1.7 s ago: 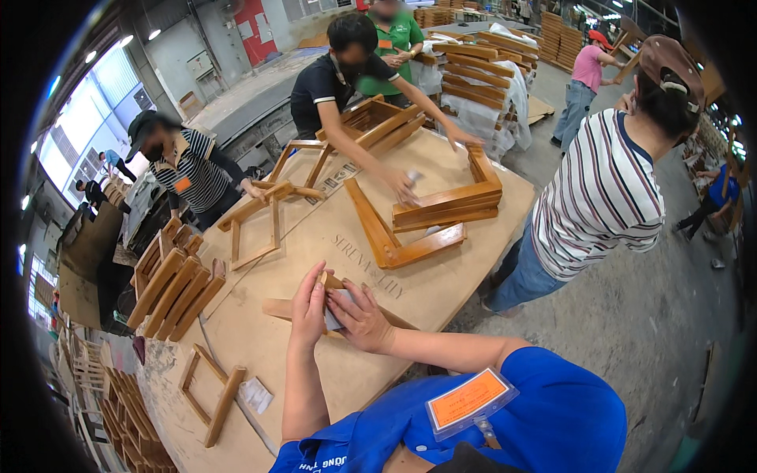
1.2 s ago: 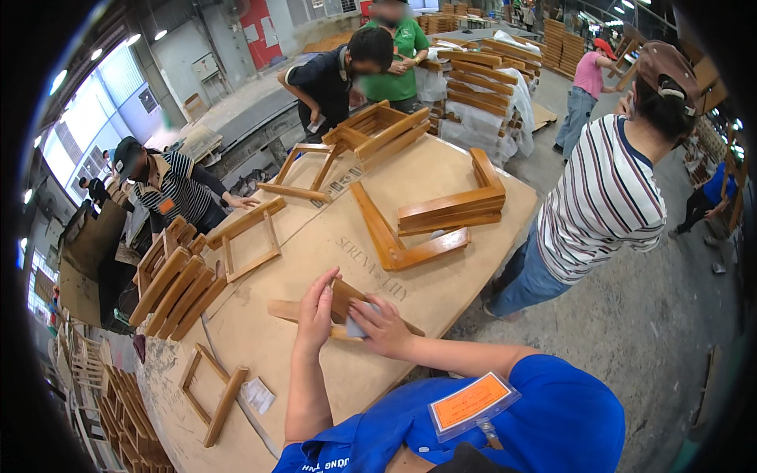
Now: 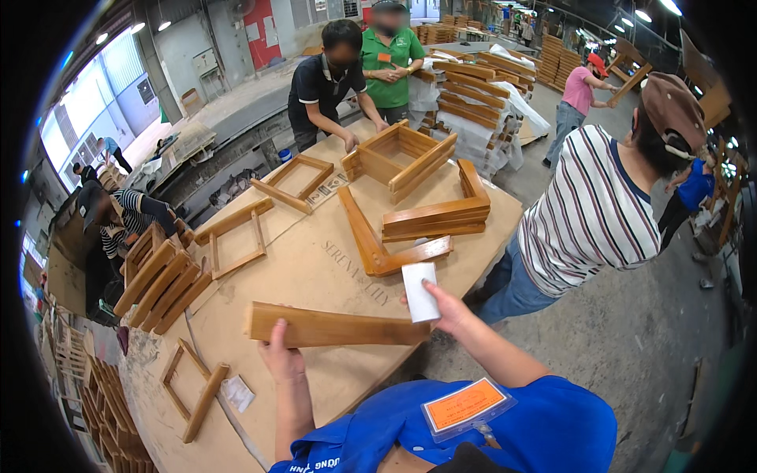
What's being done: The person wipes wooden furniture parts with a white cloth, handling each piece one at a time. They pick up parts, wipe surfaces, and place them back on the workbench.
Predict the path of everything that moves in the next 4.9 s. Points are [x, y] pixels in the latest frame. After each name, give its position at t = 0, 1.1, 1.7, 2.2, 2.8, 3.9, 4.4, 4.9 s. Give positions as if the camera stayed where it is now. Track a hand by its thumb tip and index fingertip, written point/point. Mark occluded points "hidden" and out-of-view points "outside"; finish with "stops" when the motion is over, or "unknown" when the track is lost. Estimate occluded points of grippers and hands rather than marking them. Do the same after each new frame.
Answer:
wooden armrest frame with curved rail: [337, 328] [347, 325] [354, 340] [349, 354] [357, 368] [374, 361] [372, 358] [382, 360]
folded white cloth: [420, 291] [390, 317] [425, 331] [451, 290] [391, 309] [381, 306] [388, 306] [404, 310]
left hand: [282, 322]/[273, 309] [246, 355]/[247, 351] [372, 337]/[351, 321] [418, 342]/[394, 336] [382, 350]/[370, 338] [380, 365]/[368, 360] [355, 403]/[350, 396] [332, 407]/[331, 410]
right hand: [423, 281]/[408, 284] [398, 325]/[402, 323] [431, 336]/[437, 332] [456, 283]/[442, 276] [391, 302]/[385, 292] [381, 301]/[380, 299] [389, 305]/[387, 300] [406, 306]/[406, 303]

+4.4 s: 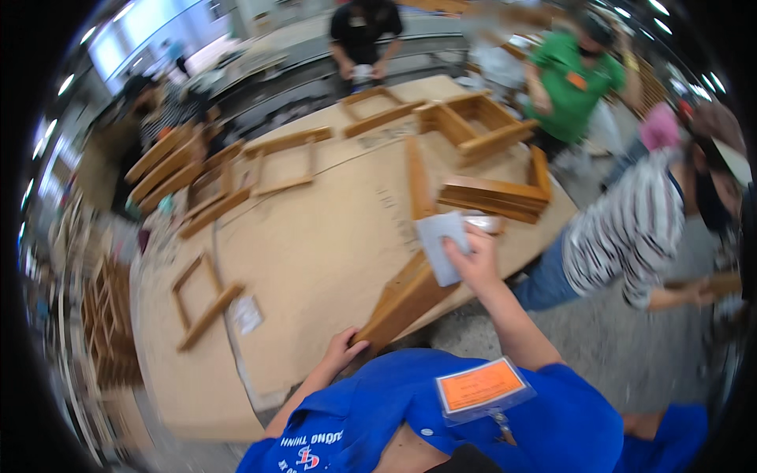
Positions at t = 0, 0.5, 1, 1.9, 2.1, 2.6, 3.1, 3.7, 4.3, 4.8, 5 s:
wooden armrest frame with curved rail: [405, 298] [412, 304] [410, 309] [385, 307] [356, 287] [372, 298] [413, 313] [412, 319] [412, 310] [421, 300] [419, 291]
folded white cloth: [444, 245] [458, 254] [458, 260] [465, 320] [472, 315] [464, 276] [471, 291] [496, 317] [543, 285] [416, 321] [405, 315]
left hand: [367, 343]/[364, 335] [341, 342]/[338, 344] [324, 343]/[323, 354] [342, 297]/[339, 301] [312, 279]/[300, 273] [359, 292]/[341, 274] [399, 316]/[402, 285] [357, 323]/[367, 300] [328, 314]/[335, 304] [353, 343]/[354, 344] [359, 348]/[358, 352]
right hand: [446, 243]/[444, 239] [462, 250]/[461, 248] [460, 256]/[460, 253] [468, 315]/[462, 312] [473, 304]/[466, 308] [460, 277]/[457, 248] [458, 309]/[462, 267] [482, 334]/[483, 297] [520, 297]/[536, 269] [416, 328]/[408, 318] [407, 325]/[401, 310]

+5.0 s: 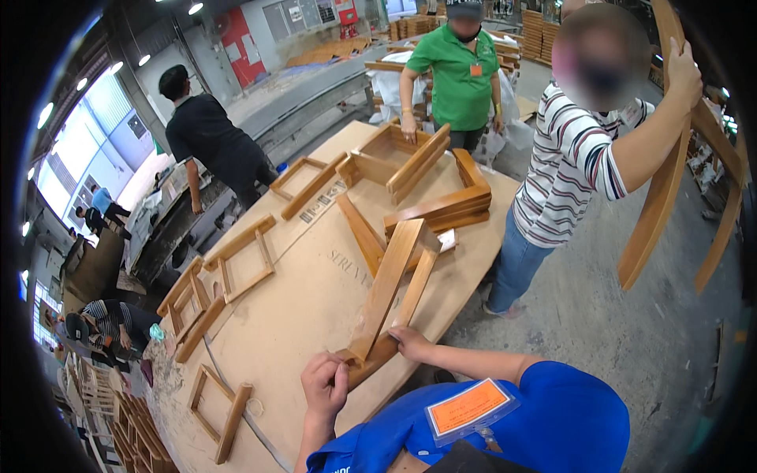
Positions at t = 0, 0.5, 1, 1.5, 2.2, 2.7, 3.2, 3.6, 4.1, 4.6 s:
wooden armrest frame with curved rail: [388, 302] [389, 299] [381, 320] [378, 333] [378, 320] [381, 314] [378, 308] [378, 304] [379, 297] [383, 294]
folded white cloth: [394, 335] [397, 335] [394, 342] [377, 367] [393, 339] [391, 339] [401, 337] [399, 339] [390, 345] [376, 359]
left hand: [342, 364]/[343, 368] [343, 369]/[349, 378] [336, 382]/[340, 389] [341, 390]/[341, 397] [342, 383]/[344, 389] [345, 376]/[346, 383] [335, 370]/[338, 378] [332, 361]/[336, 370] [327, 353]/[333, 362] [333, 354]/[338, 362]
right hand: [400, 343]/[388, 332] [412, 349]/[389, 334] [404, 350]/[390, 337] [405, 372]/[379, 359] [413, 348]/[387, 334] [408, 346]/[387, 335] [417, 348]/[397, 332] [412, 351]/[393, 336] [404, 360]/[378, 342] [395, 366]/[372, 349]

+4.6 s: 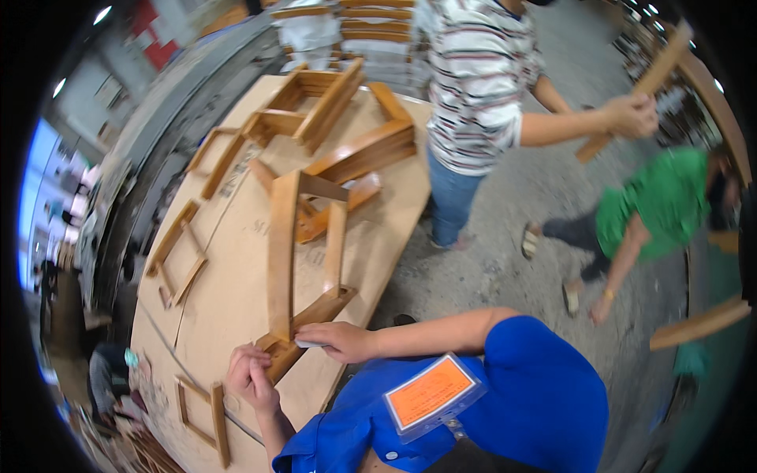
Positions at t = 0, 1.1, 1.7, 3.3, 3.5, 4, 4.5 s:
wooden armrest frame with curved rail: [302, 270] [282, 326] stops
folded white cloth: [310, 341] [366, 301] hidden [357, 353] [357, 353] [353, 358] [329, 306]
left hand: [256, 361]/[265, 366] [273, 402]/[262, 412] [404, 398]/[402, 399] [309, 386]/[306, 385] [305, 391]/[302, 390] [310, 399]/[311, 397] [314, 343]/[307, 340]
right hand: [331, 343]/[302, 333] [376, 308]/[362, 303] [387, 299]/[377, 295] [364, 368]/[350, 344] [361, 371]/[347, 344] [357, 377]/[350, 351] [328, 314]/[323, 315]

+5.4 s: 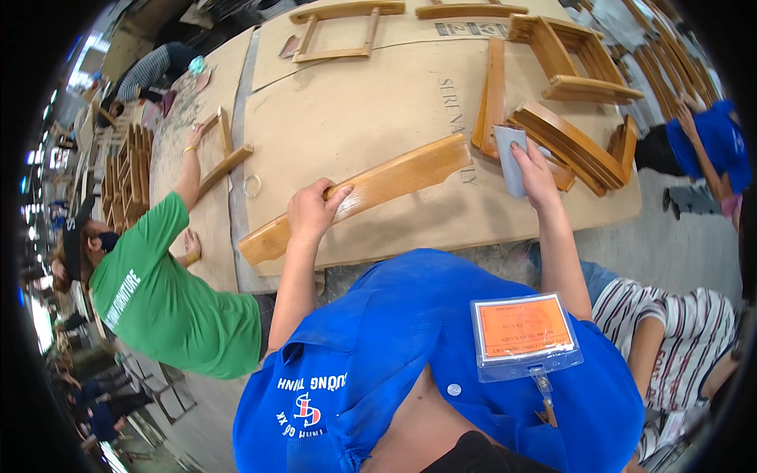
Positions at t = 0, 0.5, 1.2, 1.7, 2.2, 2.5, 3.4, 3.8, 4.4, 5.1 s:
wooden armrest frame with curved rail: [361, 195] [351, 162] [360, 197] [367, 201] [387, 206] [394, 238] [353, 209] [352, 192] [380, 211] [368, 190]
folded white cloth: [511, 160] [463, 189] [437, 141] [470, 135] [516, 167] [498, 206] [388, 220] [367, 246] [420, 280] [510, 190]
left hand: [349, 190]/[335, 191] [346, 141]/[333, 146] [372, 197]/[351, 168] [252, 226]/[260, 223] [272, 223]/[264, 207] [360, 237]/[340, 197] [345, 217]/[330, 184] [398, 232]/[381, 172] [429, 258]/[425, 189] [413, 219]/[409, 162]
right hand: [511, 147]/[505, 135] [463, 173]/[458, 165] [438, 114]/[427, 116] [469, 112]/[463, 112] [513, 144]/[509, 146] [499, 188]/[488, 183] [403, 219]/[351, 202] [388, 246]/[342, 226] [430, 287]/[390, 264] [522, 203]/[480, 174]

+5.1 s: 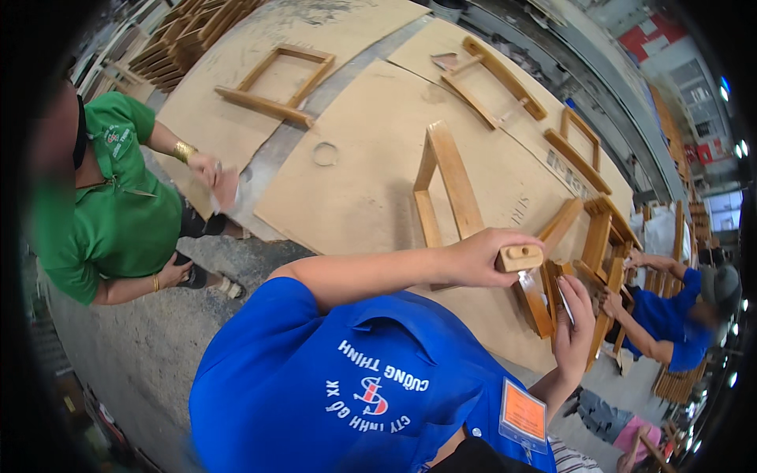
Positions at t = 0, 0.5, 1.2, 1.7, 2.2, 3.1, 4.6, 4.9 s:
wooden armrest frame with curved rail: [467, 219] [462, 225] [452, 217] [389, 169] [397, 128] [391, 218] [473, 134] [411, 54]
folded white cloth: [565, 303] [530, 297] [481, 291] [463, 296] [472, 299] [521, 217] [553, 203] [471, 95]
left hand: [514, 277]/[541, 248] [494, 249]/[513, 218] [447, 213]/[450, 163] [375, 107]/[352, 97] [412, 129]/[396, 114] [386, 231]/[390, 205] [425, 207]/[430, 225] [342, 111]/[362, 117]
right hand: [563, 312]/[561, 284] [526, 308]/[528, 280] [468, 296]/[478, 273] [453, 298]/[459, 280] [461, 303]/[467, 287] [503, 231]/[516, 200] [527, 186]/[548, 170] [464, 74]/[483, 68]

